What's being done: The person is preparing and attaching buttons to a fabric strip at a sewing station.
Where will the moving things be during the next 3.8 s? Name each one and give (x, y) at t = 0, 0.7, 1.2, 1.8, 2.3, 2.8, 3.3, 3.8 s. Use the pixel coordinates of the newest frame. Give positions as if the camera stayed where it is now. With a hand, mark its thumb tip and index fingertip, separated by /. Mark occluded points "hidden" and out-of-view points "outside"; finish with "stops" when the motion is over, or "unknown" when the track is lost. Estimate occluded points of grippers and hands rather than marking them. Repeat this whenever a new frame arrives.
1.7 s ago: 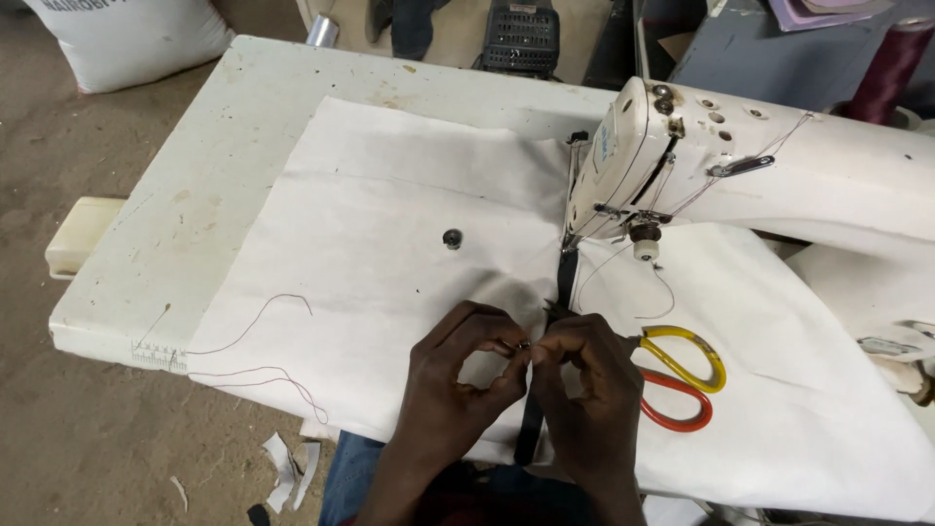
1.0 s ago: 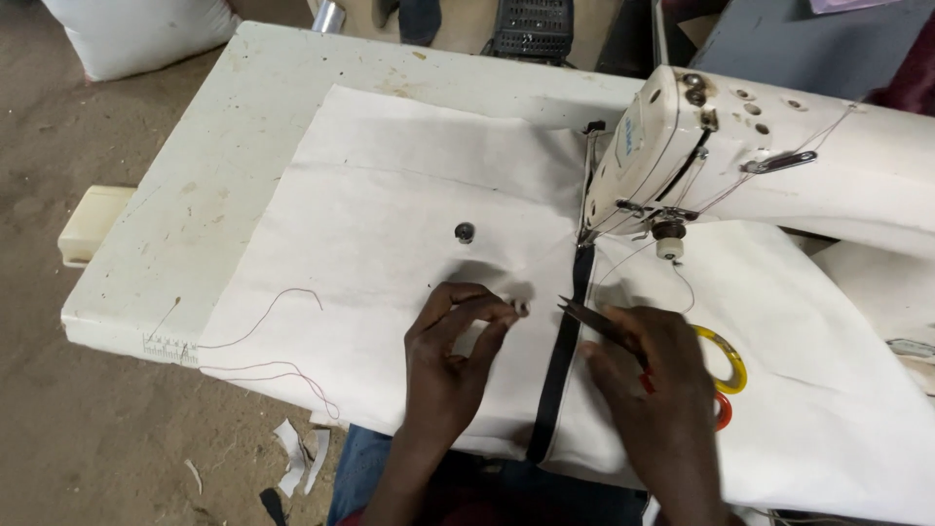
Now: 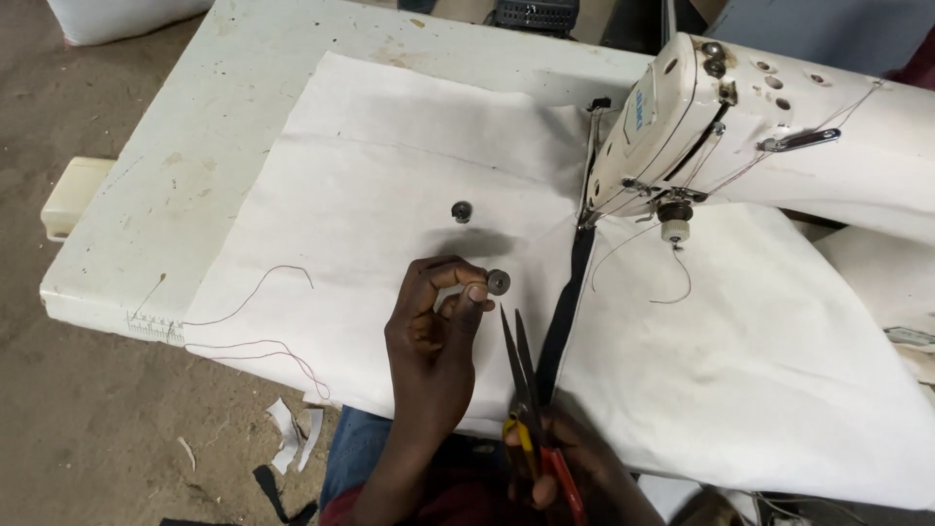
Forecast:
scissors with red and yellow handles: (532, 422) (529, 419) (539, 415) (555, 415) (551, 416) (549, 409) (547, 411) (591, 377)
small silver metal bobbin: (498, 282) (496, 281) (506, 288) (529, 298) (516, 301) (523, 316) (544, 331) (563, 346)
left hand: (476, 286)/(487, 283) (489, 293)/(494, 288) (499, 305)/(506, 297) (514, 315)/(527, 311) (506, 323)/(520, 316) (505, 333)/(519, 325) (509, 338)/(523, 331) (540, 328)/(547, 323)
right hand: (535, 485)/(510, 432) (531, 430)/(523, 412) (544, 434)/(530, 427) (554, 397)/(526, 414) (566, 454)/(531, 417) (546, 399)/(532, 413) (549, 459)/(533, 426) (591, 378)/(540, 373)

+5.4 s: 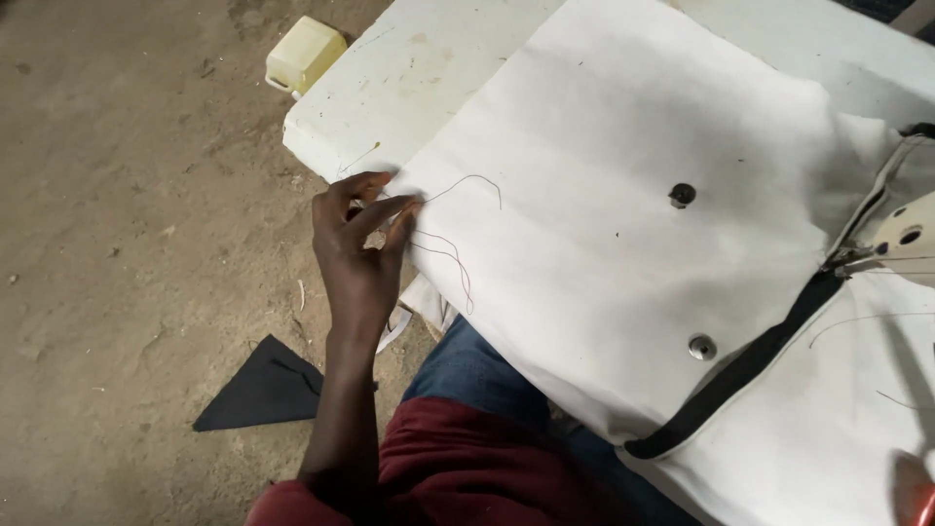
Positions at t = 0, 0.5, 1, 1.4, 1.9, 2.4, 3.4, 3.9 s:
short curved thread scrap: (457, 183) (457, 183) (457, 183) (457, 183) (457, 183) (396, 198) hidden hidden
looped red thread scrap: (450, 253) (450, 253) (460, 272) hidden hidden hidden hidden hidden
left hand: (413, 210)/(415, 203) (334, 199)/(335, 200) (451, 260)/(452, 250) (268, 229)/(271, 218) (306, 226)/(301, 223) (314, 191)/(325, 190) (563, 302)/(557, 294) (714, 392)/(722, 385)

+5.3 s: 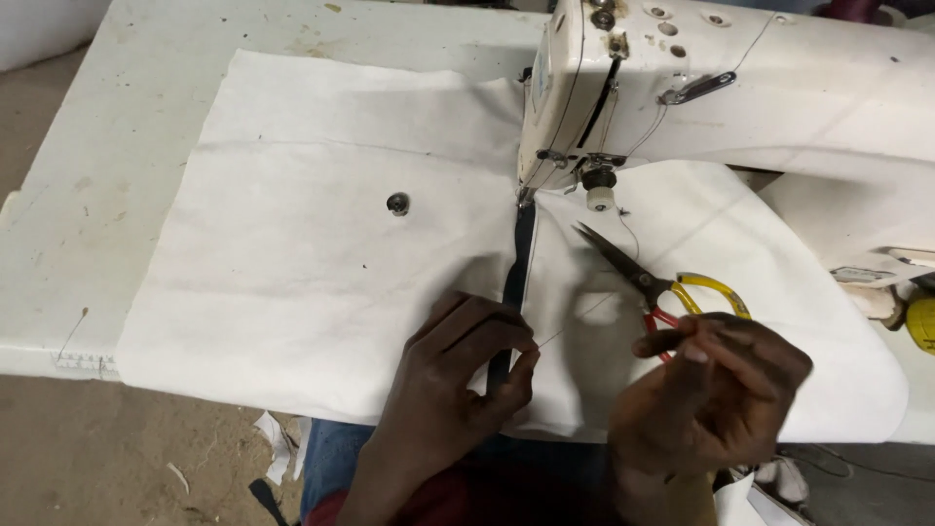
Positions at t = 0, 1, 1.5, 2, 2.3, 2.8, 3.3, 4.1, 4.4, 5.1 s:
small silver metal bobbin: hidden hidden (471, 312) (474, 239) (477, 254) (475, 258) (471, 259) (469, 263) (471, 262) (461, 263)
long maroon spool thread: (584, 313) (517, 322) (652, 254) (685, 236) (676, 216) (669, 218) (668, 218) (662, 216) stops
left hand: (537, 350)/(531, 349) (472, 336)/(469, 327) (465, 325)/(468, 308) (465, 266)/(462, 246) (470, 275)/(468, 243) (465, 273)/(463, 238) (467, 276)/(461, 244) (457, 273)/(450, 247) (453, 271)/(455, 248) (447, 262)/(450, 247)
right hand: (694, 340)/(685, 340) (546, 350)/(544, 313) (507, 326)/(507, 331) (503, 261)/(499, 261) (475, 268)/(478, 268) (481, 268)/(481, 274) (487, 262)/(489, 268) (475, 270)/(475, 277) stops

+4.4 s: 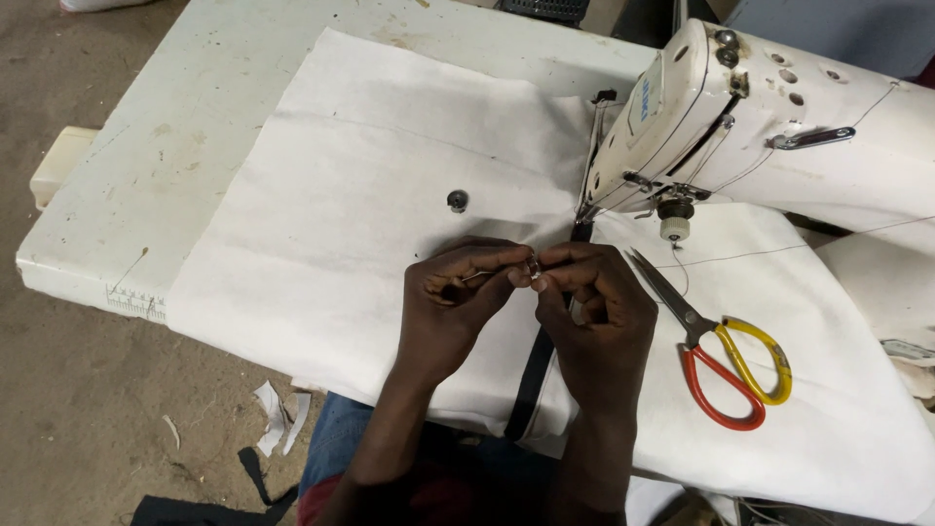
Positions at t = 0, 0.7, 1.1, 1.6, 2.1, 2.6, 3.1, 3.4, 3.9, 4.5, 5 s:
small silver metal bobbin: (533, 266) (525, 265) (528, 265) (527, 269) (514, 286) (487, 357) (523, 305) (543, 274) (539, 267) (521, 259) (522, 258)
long maroon spool thread: (745, 254) (741, 251) (741, 253) (738, 254) (733, 254) (714, 258) (749, 255) (748, 261) stops
left hand: (520, 271)/(526, 249) (516, 262)/(520, 248) (514, 264)/(524, 249) (518, 263)/(525, 250) (517, 263)/(528, 257) (506, 270)/(513, 258) (506, 337)/(519, 319) (544, 272)/(550, 253) (534, 275)/(537, 249) (510, 260)/(512, 248) (512, 263)/(512, 247)
right hand: (540, 273)/(540, 279) (539, 273)/(537, 285) (552, 263)/(548, 275) (536, 273)/(539, 280) (537, 268)/(537, 276) (529, 263)/(528, 269) (559, 264)/(555, 266) (556, 266)/(551, 272) (550, 267)/(546, 268) (532, 284)/(532, 287) (532, 283)/(531, 287)

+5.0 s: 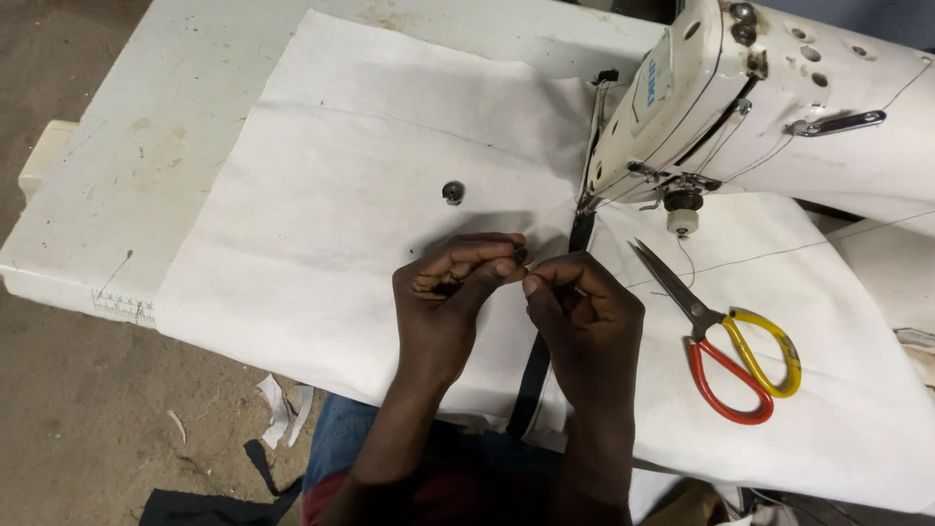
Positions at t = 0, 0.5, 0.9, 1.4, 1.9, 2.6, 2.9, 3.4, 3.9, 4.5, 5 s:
small silver metal bobbin: (520, 256) (511, 247) (508, 248) (529, 261) (536, 264) (530, 270) (532, 273) (533, 289) (532, 321) (518, 311) (507, 302)
long maroon spool thread: (752, 257) (760, 261) (762, 261) (767, 258) (772, 257) (771, 255) (774, 255) (773, 256) (797, 225) (818, 214) (810, 206)
left hand: (510, 260)/(510, 242) (511, 260)/(505, 235) (513, 264)/(504, 242) (535, 276)/(521, 232) (536, 281)/(532, 251) (538, 279)/(526, 258) (532, 275)/(525, 260) (517, 282)/(520, 289) (525, 314)/(524, 321) (503, 298)/(515, 303) (503, 306)/(498, 312)
right hand: (531, 279)/(530, 283) (533, 266)/(522, 252) (533, 277)/(526, 276) (561, 271)/(569, 269) (542, 276)/(548, 281) (541, 279)/(551, 284) (544, 278)/(551, 280) (544, 299)/(552, 299) (525, 297)/(526, 297) (515, 296)/(512, 304) (512, 305)/(512, 306)

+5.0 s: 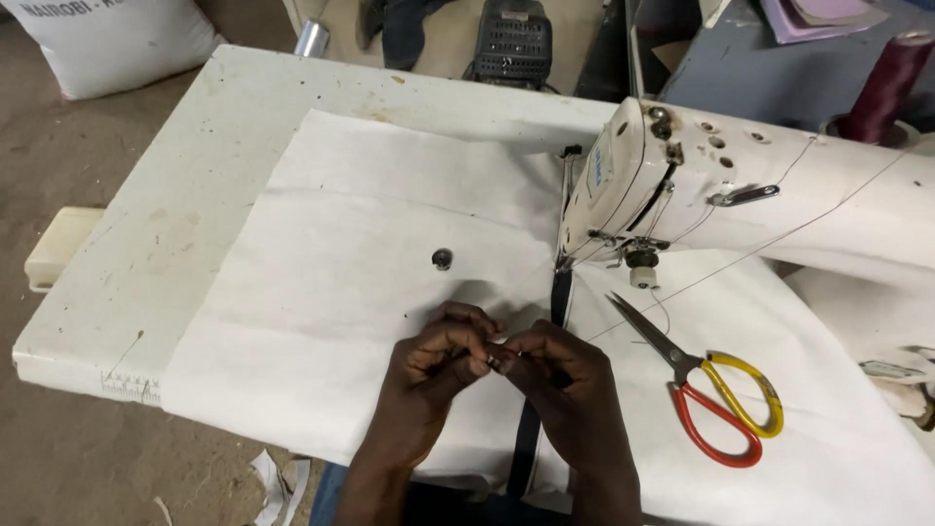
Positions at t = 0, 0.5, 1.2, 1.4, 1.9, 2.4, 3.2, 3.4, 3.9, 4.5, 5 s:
small silver metal bobbin: (492, 358) (487, 367) (481, 379) (482, 370) (483, 342) (483, 360) (482, 354) (482, 354) (482, 354) (501, 345) (494, 349)
long maroon spool thread: (745, 256) (734, 256) (739, 245) (736, 242) (723, 260) (737, 248) (731, 259) (732, 260) (742, 251) (767, 253) (761, 257)
left hand: (489, 361)/(485, 368) (473, 356)/(484, 365) (475, 374)/(480, 383) (467, 364)/(477, 375) (466, 341)/(472, 337) (474, 357)/(472, 362) (473, 351)/(481, 349) (475, 353)/(477, 353) (476, 349)/(476, 353) (486, 347)/(488, 346) (485, 359)/(499, 340)
right hand: (499, 360)/(500, 361) (486, 354)/(486, 363) (484, 358)/(478, 362) (487, 348)/(482, 357) (490, 355)/(488, 356) (486, 363)/(485, 362) (479, 369)/(480, 364) (481, 368)/(479, 361) (479, 368)/(487, 366) (501, 361)/(509, 365) (499, 364)/(502, 364)

